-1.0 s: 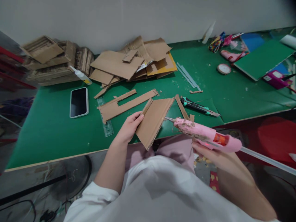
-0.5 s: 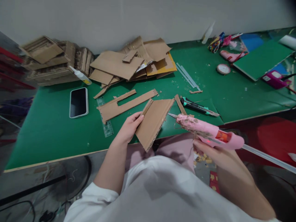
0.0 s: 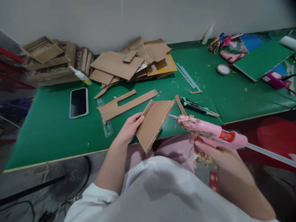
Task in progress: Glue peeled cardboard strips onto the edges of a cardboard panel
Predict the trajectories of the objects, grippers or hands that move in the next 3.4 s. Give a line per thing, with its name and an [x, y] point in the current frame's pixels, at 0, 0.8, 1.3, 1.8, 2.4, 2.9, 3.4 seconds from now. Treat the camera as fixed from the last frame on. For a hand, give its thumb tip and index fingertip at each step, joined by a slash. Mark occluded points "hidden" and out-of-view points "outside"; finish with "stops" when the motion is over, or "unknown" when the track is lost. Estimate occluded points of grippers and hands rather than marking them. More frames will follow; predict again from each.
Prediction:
light pink hot glue gun: [214, 133] [211, 135] [212, 134] hidden hidden [219, 131] [223, 130]

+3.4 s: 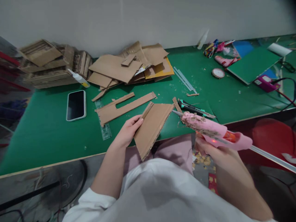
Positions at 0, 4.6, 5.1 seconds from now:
square cardboard panel: [151, 128] [151, 126] [146, 124]
light pink hot glue gun: [219, 131] hidden [222, 119]

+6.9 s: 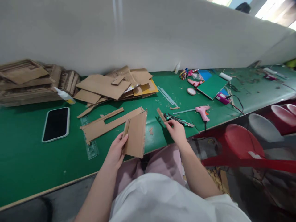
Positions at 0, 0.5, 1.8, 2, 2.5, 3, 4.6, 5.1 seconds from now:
square cardboard panel: [136, 135] [139, 131] [135, 132] [136, 132] [139, 134] [139, 134] [130, 136] [129, 131]
short narrow cardboard strip: [163, 118] [165, 128] [170, 122] [169, 123] [161, 125] [169, 123] [150, 127] [166, 115]
left hand: [131, 135]/[129, 131] [129, 136]/[125, 132] [125, 135]/[120, 132] [128, 134]/[121, 128] [147, 130]/[144, 124] [149, 111]/[151, 108] [117, 134]/[114, 128] [122, 133]/[120, 130]
right hand: [165, 123]/[166, 126] [165, 134]/[165, 130] [171, 128]/[170, 130] [173, 125]/[166, 128] [167, 131]/[160, 131] [174, 127]/[167, 129] [154, 134]/[153, 131] [169, 122]/[165, 122]

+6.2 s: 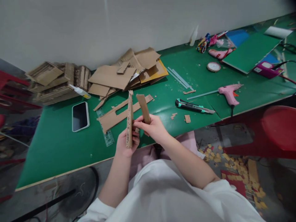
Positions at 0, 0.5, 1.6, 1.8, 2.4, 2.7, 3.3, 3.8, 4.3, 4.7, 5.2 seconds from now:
square cardboard panel: [130, 120] [132, 122] [142, 124] [142, 124] [143, 124] [143, 123] [144, 124] [144, 125] [152, 145] [162, 150] [165, 149]
short narrow cardboard strip: [144, 110] [182, 99] [166, 117] [166, 116] [166, 116] [166, 116] [166, 115] [166, 114] [178, 123] [184, 128] [188, 134]
left hand: [130, 125]/[132, 122] [128, 125]/[129, 122] [133, 127]/[128, 121] [134, 127]/[128, 121] [134, 127]/[129, 120] [135, 127]/[130, 119] [137, 128]/[131, 120] [137, 130]/[130, 122] [141, 154]/[137, 147] [143, 157]/[147, 156] [146, 155]/[155, 152]
right hand: [134, 123]/[136, 122] [181, 107]/[179, 101] [167, 118]/[162, 112] [167, 118]/[162, 111] [167, 119]/[162, 110] [167, 119]/[162, 110] [168, 120]/[162, 109] [169, 122]/[164, 110] [177, 126]/[174, 113] [183, 123]/[176, 116] [181, 125]/[176, 116]

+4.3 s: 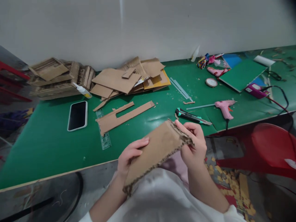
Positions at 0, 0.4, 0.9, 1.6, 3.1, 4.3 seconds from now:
square cardboard panel: [155, 152] [164, 157] [167, 156] [167, 157] [168, 155] hidden
short narrow cardboard strip: [181, 132] [187, 138] [190, 144] [191, 145] [191, 144] hidden
left hand: [143, 160]/[140, 153] [145, 163]/[149, 162] [148, 162]/[158, 158] [148, 160]/[159, 158] [149, 162]/[161, 159] unknown
right hand: [179, 134]/[179, 122] [187, 132]/[180, 124] [184, 134]/[180, 125] [185, 135]/[179, 125] [189, 141]/[192, 141] [189, 151]/[182, 150]

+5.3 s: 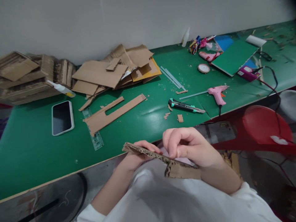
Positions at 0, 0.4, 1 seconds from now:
square cardboard panel: [157, 158] [161, 168] [151, 151]
short narrow cardboard strip: [184, 172] [180, 185] [175, 156]
left hand: [153, 155]/[151, 153] [149, 158]/[151, 154] [146, 150]/[145, 146]
right hand: [174, 153]/[172, 158] [175, 147]/[174, 152] [180, 123]/[180, 122]

